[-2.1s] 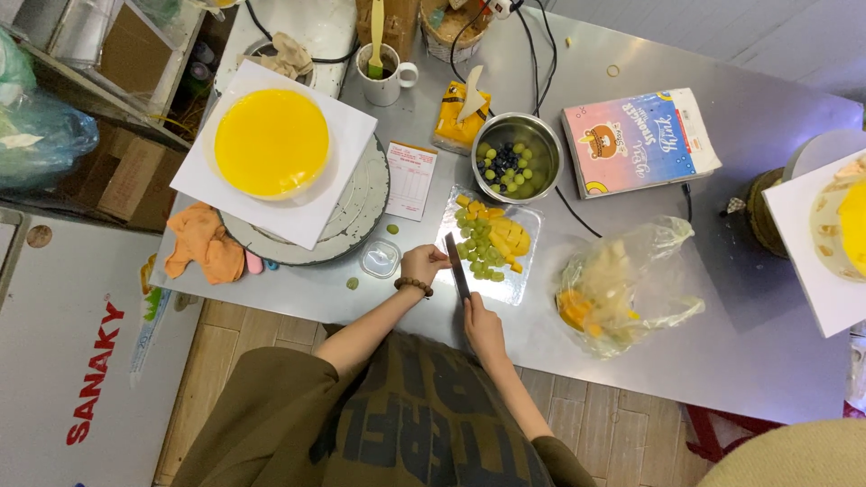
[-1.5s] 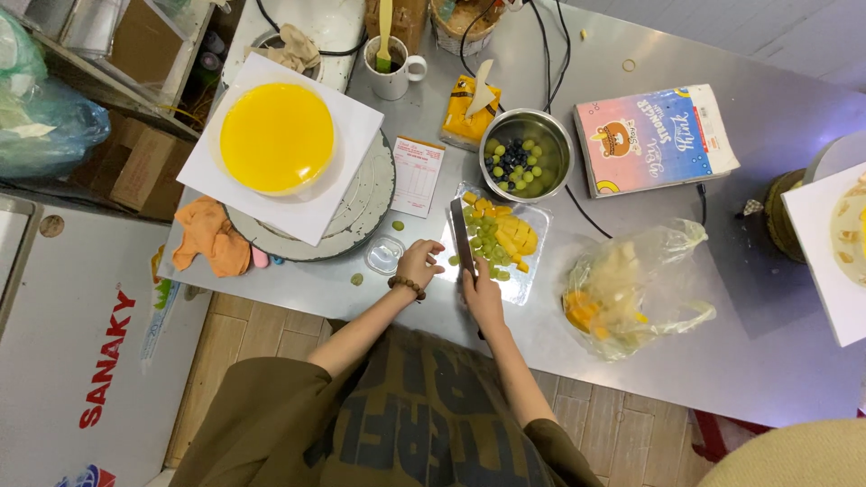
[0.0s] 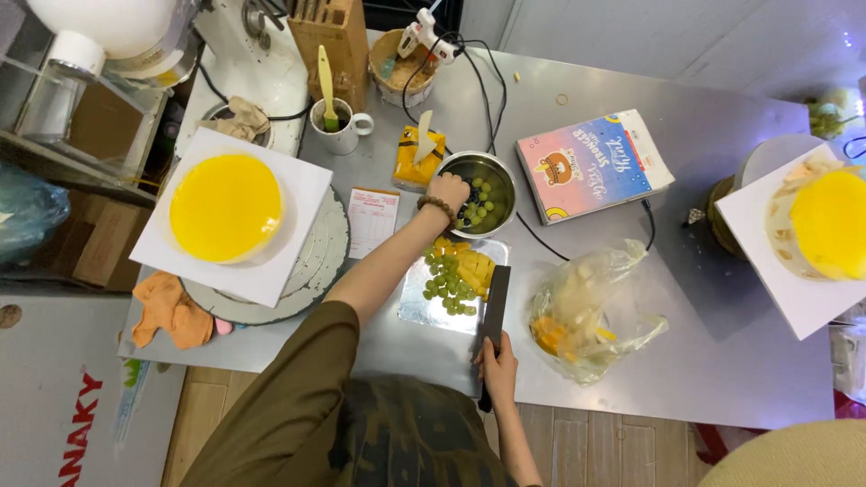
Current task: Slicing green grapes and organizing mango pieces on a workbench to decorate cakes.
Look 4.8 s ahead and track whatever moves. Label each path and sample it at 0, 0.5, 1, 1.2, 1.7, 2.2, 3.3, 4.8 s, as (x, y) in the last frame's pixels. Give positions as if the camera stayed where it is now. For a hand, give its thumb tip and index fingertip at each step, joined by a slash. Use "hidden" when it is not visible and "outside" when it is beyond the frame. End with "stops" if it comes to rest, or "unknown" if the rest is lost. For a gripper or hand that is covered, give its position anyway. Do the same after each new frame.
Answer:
black-handled knife: (494, 322) (502, 322) (498, 321) (500, 321) (480, 328) (424, 317) (449, 285) (429, 314)
left hand: (460, 187)/(457, 191) (465, 176)/(462, 183) (486, 207)/(476, 196) (482, 194)/(478, 197) (429, 271)/(428, 257) (411, 303)/(408, 295) (409, 305)/(411, 287) (417, 302)/(415, 292)
right hand: (487, 341)/(486, 330) (495, 341)/(495, 329) (491, 340)/(492, 328) (494, 340)/(494, 329) (477, 349)/(475, 339) (433, 347)/(435, 342) (446, 316)/(452, 294) (440, 347)/(442, 342)

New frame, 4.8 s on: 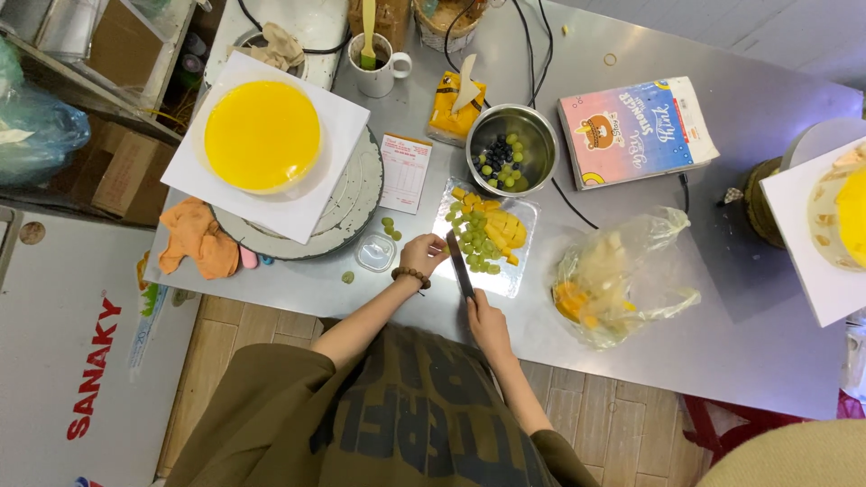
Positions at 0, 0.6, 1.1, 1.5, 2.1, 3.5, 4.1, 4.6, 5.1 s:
black-handled knife: (460, 269) (452, 257) (466, 237) (540, 275) (496, 267) (454, 263) (454, 243) (524, 255) (534, 278)
green grape: hidden hidden hidden hidden (534, 160) (445, 251) hidden hidden hidden
left hand: (446, 258)/(444, 247) (443, 257)/(441, 251) (437, 239)/(439, 222) (504, 161)/(504, 168) (523, 166)/(537, 152) (443, 255)/(441, 251) (429, 259)/(431, 246) (438, 252)/(437, 235) (360, 287)/(355, 271)
right hand: (470, 302)/(470, 298) (461, 288)/(462, 286) (470, 268)/(473, 255) (528, 296)/(538, 275) (498, 298)/(499, 275) (460, 293)/(459, 284) (456, 272)/(463, 258) (509, 269)/(528, 252) (518, 302)/(545, 285)

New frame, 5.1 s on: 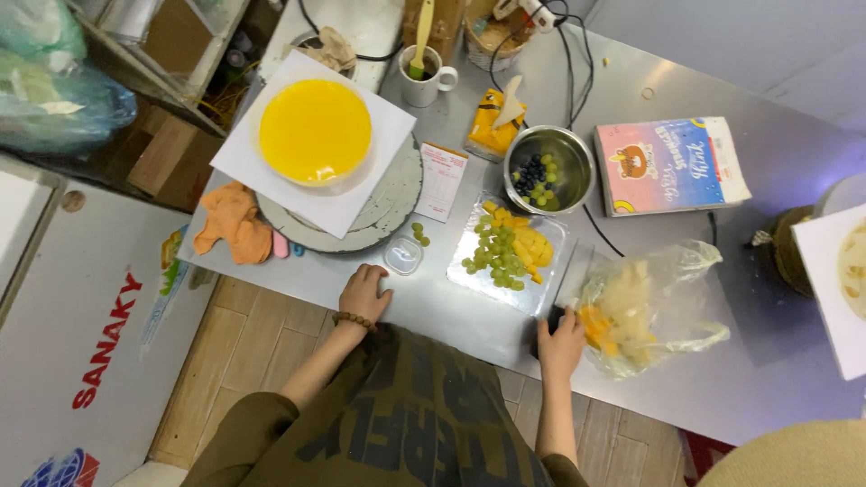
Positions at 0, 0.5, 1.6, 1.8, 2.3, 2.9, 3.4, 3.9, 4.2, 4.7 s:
black-handled knife: (558, 300) (602, 290) stops
steel bowl of grapes and blueberries: (549, 169) (549, 169) (549, 169) (549, 169) (549, 169) (549, 169) (538, 158) (803, 334) (776, 398) (772, 373)
yellow glazed cake on white board: (315, 133) (315, 133) (315, 133) (315, 133) (315, 133) (332, 137) (309, 134) (347, 137) stops
worn speckled cake turntable: (348, 193) (348, 193) (348, 193) (348, 193) (348, 193) (338, 189) (327, 189) (355, 188) stops
small bunch of green grape offcuts: (419, 234) (419, 234) (445, 225) (445, 236) (445, 236) (445, 236) (445, 236) (450, 228) (462, 234) (448, 236)
green grape end slice: (384, 275) (392, 275) (446, 226) hidden hidden hidden hidden hidden hidden hidden
left hand: (389, 292)/(385, 275) (391, 286)/(392, 270) (442, 237)/(443, 220) (444, 245)/(435, 226) (322, 261)/(259, 241) (304, 254)/(288, 215) (314, 259)/(291, 226) (453, 218)/(455, 207) (457, 241)/(468, 225) (446, 243)/(455, 232)
right hand: (540, 322)/(568, 308) (429, 258)/(425, 242) (454, 319)/(448, 309) (456, 320)/(451, 312) (403, 259)/(406, 229) (408, 280)/(424, 253) (537, 194)/(530, 191) (828, 388)/(816, 380) (777, 431)/(761, 417) (735, 417)/(719, 408)

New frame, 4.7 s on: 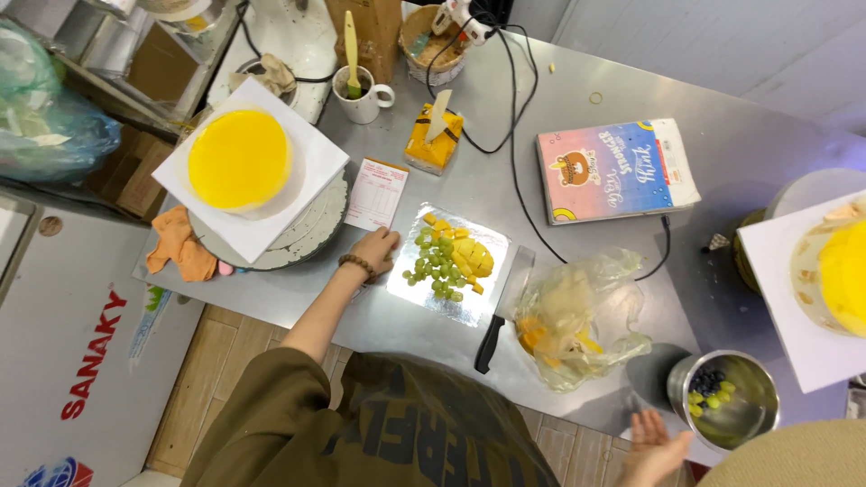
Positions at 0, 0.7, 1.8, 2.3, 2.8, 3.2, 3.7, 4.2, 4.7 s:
plastic bag of mango peels: (579, 321) (559, 317) (570, 318) (573, 321) (657, 335) stops
foil tray of cut grapes and mango: (448, 264) (448, 264) (448, 264) (448, 264) (448, 268) (511, 296) (525, 316) (552, 308) (552, 308)
yellow cake with fruit-lined sides on white board: (832, 281) (832, 281) (832, 281) (832, 281) (832, 281) (832, 281) (825, 259) (850, 253) (848, 242)
cake turntable with smooth grey top: (798, 206) (798, 206) (798, 206) (798, 206) (798, 206) (798, 206) (798, 206) (773, 209) (750, 213)
left hand: (385, 259)/(393, 247) (542, 295)/(545, 284) (598, 298)/(617, 286) (486, 260)/(507, 239) (400, 254)/(409, 237) (466, 287)/(468, 270) (522, 267)/(529, 243) (757, 262)/(732, 235) (754, 208)/(750, 191)
right hand: (692, 435)/(682, 424) (585, 376)/(587, 364) (596, 327)/(643, 315) (667, 397)/(676, 394) (776, 443)/(821, 450) (842, 437)/outside (813, 352)/(799, 354) (809, 366)/(785, 358) outside

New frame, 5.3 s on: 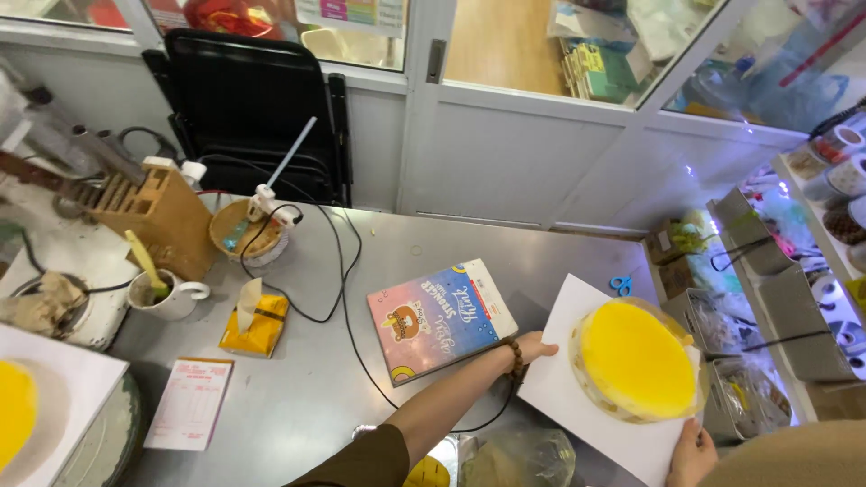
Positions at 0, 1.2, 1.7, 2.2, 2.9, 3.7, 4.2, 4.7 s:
yellow cake with fruit-lined sides on white board: (633, 363) (249, 442) (250, 410) (249, 409) (232, 389) (232, 389) (264, 382) (286, 376)
cake turntable with smooth grey top: (522, 375) (266, 351) (287, 323) (283, 322) hidden hidden (309, 459) (309, 459)
left hand: (555, 351)/(552, 345) outside (192, 432)/(201, 423) (186, 441)/(176, 416) outside outside (184, 480)/(179, 444) (201, 474)/(197, 440)
right hand: (695, 419)/(693, 427) (361, 428)/(375, 414) outside/(358, 476) (358, 486)/(373, 475) outside outside (358, 479)/(379, 461) (383, 465)/(393, 443)

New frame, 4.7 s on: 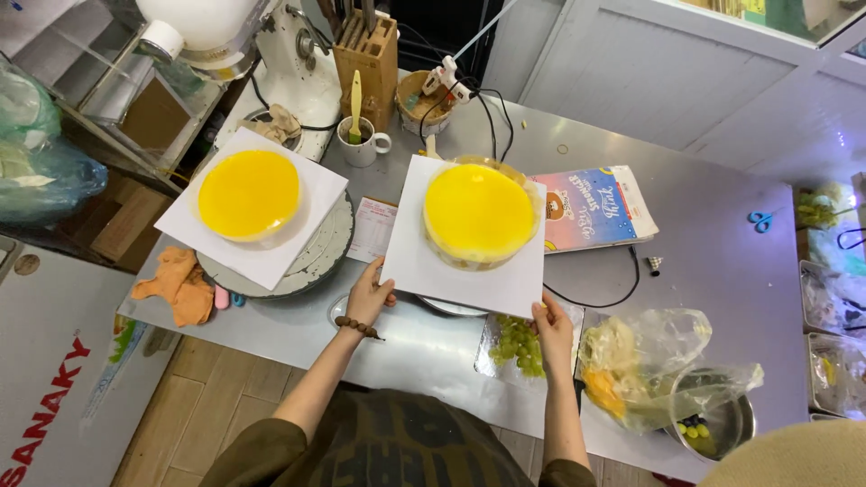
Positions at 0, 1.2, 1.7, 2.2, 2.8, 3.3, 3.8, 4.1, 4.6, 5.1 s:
black-handled knife: (579, 379) (579, 379) (578, 373) (599, 361) (496, 352) (478, 351) (473, 345) (470, 336) (448, 320) (441, 327)
yellow cake with fruit-lined sides on white board: (478, 215) (470, 228) (471, 226) (469, 225) (476, 227) (470, 225) (471, 226) (469, 224) stops
crumpled brown tissue: (534, 196) (534, 196) (534, 196) (534, 196) (534, 196) (534, 196) (440, 288) (435, 285) (416, 277) (408, 277)
left hand: (391, 282)/(382, 259) (414, 274)/(374, 247) (418, 291)/(398, 250) (428, 293)/(406, 260) (417, 281)/(398, 255) (415, 281)/(394, 256) (410, 274)/(393, 248) (405, 273)/(391, 247) (341, 242)/(388, 241) (342, 268)/(382, 262)
right hand: (536, 304)/(540, 294) (482, 313)/(498, 310) (563, 390)/(600, 388) (596, 397)/(605, 397) (504, 381)/(499, 378) (491, 379)/(485, 374) (494, 370)/(488, 365) (486, 352)/(481, 347) (461, 334)/(455, 327) (455, 341)/(446, 334)

